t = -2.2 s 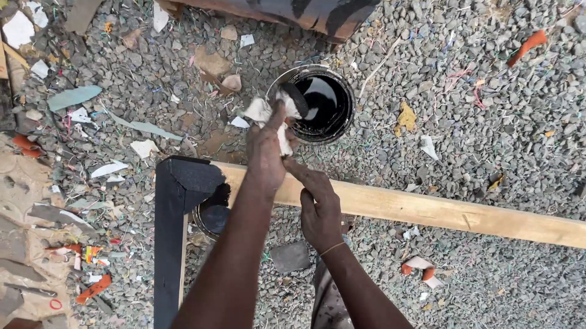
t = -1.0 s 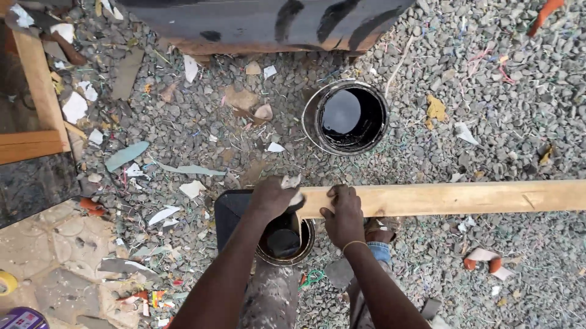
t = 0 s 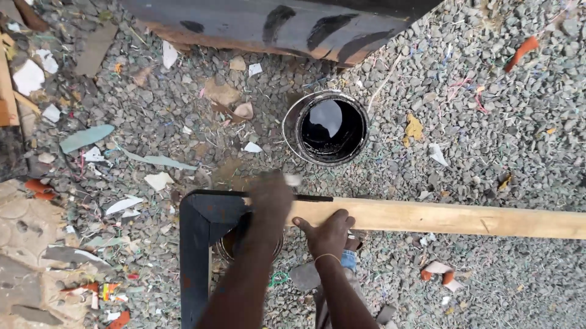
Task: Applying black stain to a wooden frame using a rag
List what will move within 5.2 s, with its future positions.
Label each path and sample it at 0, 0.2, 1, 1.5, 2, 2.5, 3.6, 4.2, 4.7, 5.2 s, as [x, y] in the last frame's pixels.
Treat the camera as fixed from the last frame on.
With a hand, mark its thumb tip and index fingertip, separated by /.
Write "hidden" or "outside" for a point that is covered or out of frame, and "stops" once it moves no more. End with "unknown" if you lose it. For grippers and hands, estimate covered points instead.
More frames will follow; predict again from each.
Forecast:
white rag stained black: [291, 181] [317, 193] [177, 189] [344, 131] [307, 216] [306, 233] [243, 211] [289, 229] [224, 266] [265, 255]
left hand: [279, 190]/[274, 185] [305, 204]/[306, 192] [169, 214]/[184, 210] [339, 138]/[341, 129] [308, 213]/[303, 218] [296, 232]/[289, 224] [248, 219]/[242, 207] [295, 249]/[296, 253] [235, 258]/[238, 259] [279, 261]/[280, 252]
right hand: [300, 227]/[334, 223] [305, 230]/[339, 225] [307, 233]/[338, 228] [308, 226]/[339, 221] [313, 230]/[341, 225] [313, 237]/[343, 228] [311, 235]/[342, 229] [311, 233]/[342, 227] [306, 230]/[342, 223] [306, 232]/[345, 221]

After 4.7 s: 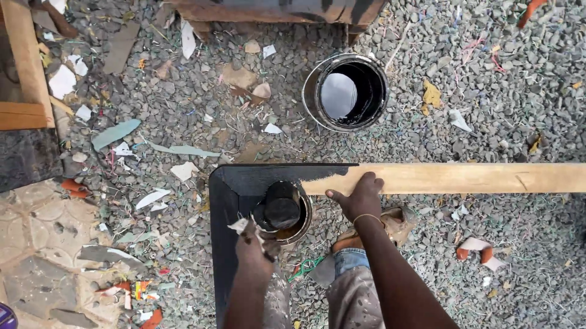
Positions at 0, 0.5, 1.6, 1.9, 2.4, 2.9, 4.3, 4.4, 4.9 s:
white rag stained black: [247, 230] [287, 223] [250, 239] [256, 223] [252, 222] [235, 237] [251, 295] [290, 266] [372, 77]
left hand: [258, 221]/[260, 225] [301, 227]/[302, 218] [251, 230]/[257, 227] [259, 222]/[256, 214] [256, 231]/[246, 214] [242, 243]/[245, 233] [240, 298]/[242, 281] [275, 276]/[276, 245] [368, 96]/[372, 78]
right hand: [327, 189]/[362, 179] [326, 192]/[365, 178] [327, 191]/[342, 193] [324, 191]/[342, 199] [330, 191]/[348, 196] [322, 192]/[348, 191] [382, 214]/[383, 204] [412, 213]/[416, 204] [413, 172]/[455, 159]

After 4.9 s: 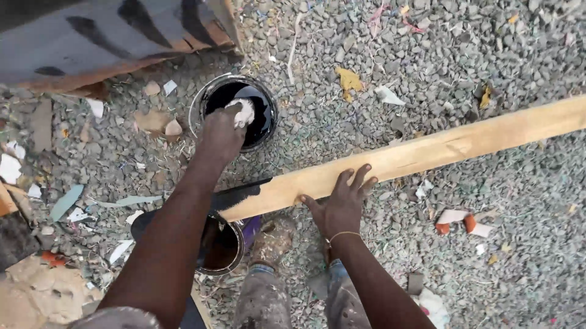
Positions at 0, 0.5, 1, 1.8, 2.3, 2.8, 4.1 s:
white rag stained black: [243, 112] [249, 151] [222, 226] [232, 220] [231, 216] [230, 211] [241, 102]
left hand: [243, 133]/[245, 112] [252, 156]/[242, 153] [230, 245]/[231, 248] [222, 227]/[218, 224] [248, 228]/[243, 233] [215, 207]/[210, 208] [233, 118]/[236, 100]
right hand: [305, 197]/[350, 171] [308, 197]/[358, 174] [315, 284]/[319, 270] [280, 299]/[279, 284] [269, 267]/[267, 256] [281, 255]/[277, 246] [306, 183]/[368, 159]

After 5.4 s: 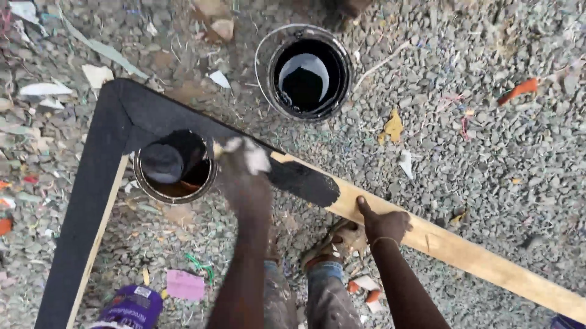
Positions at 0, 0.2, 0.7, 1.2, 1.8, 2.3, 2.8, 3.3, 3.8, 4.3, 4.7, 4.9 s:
white rag stained black: [249, 155] [353, 199] [323, 210] [222, 144] [251, 116] [334, 160] [406, 197] [285, 150] [318, 58] [337, 127] [406, 225] [379, 228]
left hand: [263, 174]/[256, 152] [332, 193]/[334, 182] [301, 213]/[304, 187] [230, 163]/[209, 142] [248, 134]/[245, 129] [333, 163]/[319, 154] [393, 203]/[385, 198] [276, 160]/[273, 142] [323, 79]/[318, 55] [343, 117]/[329, 123] [401, 245]/[407, 219] [366, 241]/[375, 216]
right hand: [355, 197]/[401, 214] [368, 202]/[394, 214] [367, 195]/[406, 213] [363, 196]/[402, 215] [369, 207]/[400, 217] [382, 231]/[400, 217] [396, 239]/[413, 217] [394, 244]/[414, 214] [395, 230]/[413, 209] [397, 236]/[412, 213] [455, 254]/[481, 255] [448, 250]/[491, 258]

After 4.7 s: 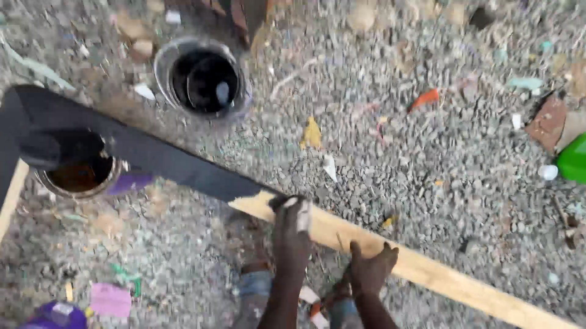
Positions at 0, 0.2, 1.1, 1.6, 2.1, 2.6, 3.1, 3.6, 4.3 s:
white rag stained black: [297, 211] [274, 216] [306, 232] [240, 199] [203, 152] [255, 182] [360, 214] [372, 244] [156, 76]
left hand: [294, 232]/[296, 204] [263, 230]/[269, 204] [300, 247]/[291, 222] [241, 206]/[222, 187] [245, 152]/[234, 150] [285, 192]/[278, 185] [346, 219]/[347, 209] [363, 256]/[366, 231] [162, 68]/[153, 80]
right hand: [348, 240]/[379, 243] [348, 240]/[395, 247] [346, 247]/[374, 247] [346, 248]/[375, 248] [355, 246]/[394, 247] [356, 247]/[397, 249] [367, 248]/[394, 246] [390, 252]/[390, 243] [161, 132]/[184, 120]

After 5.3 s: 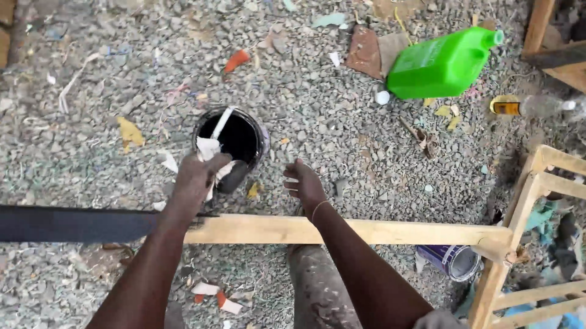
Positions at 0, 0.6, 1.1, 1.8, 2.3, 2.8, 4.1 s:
white rag stained black: [220, 166] [233, 132] [289, 122] [216, 229] [160, 224] [85, 246] [110, 246]
left hand: [228, 154]/[220, 157] [239, 138]/[227, 130] [289, 134]/[283, 129] [224, 230]/[215, 223] [172, 241]/[164, 224] [105, 253]/[94, 242] [130, 258]/[118, 245]
right hand: [293, 159]/[282, 165] [317, 156]/[318, 154] [323, 171]/[321, 159] [288, 212]/[286, 210] [284, 218]/[275, 213] [295, 210]/[292, 214] [284, 213]/[278, 215]

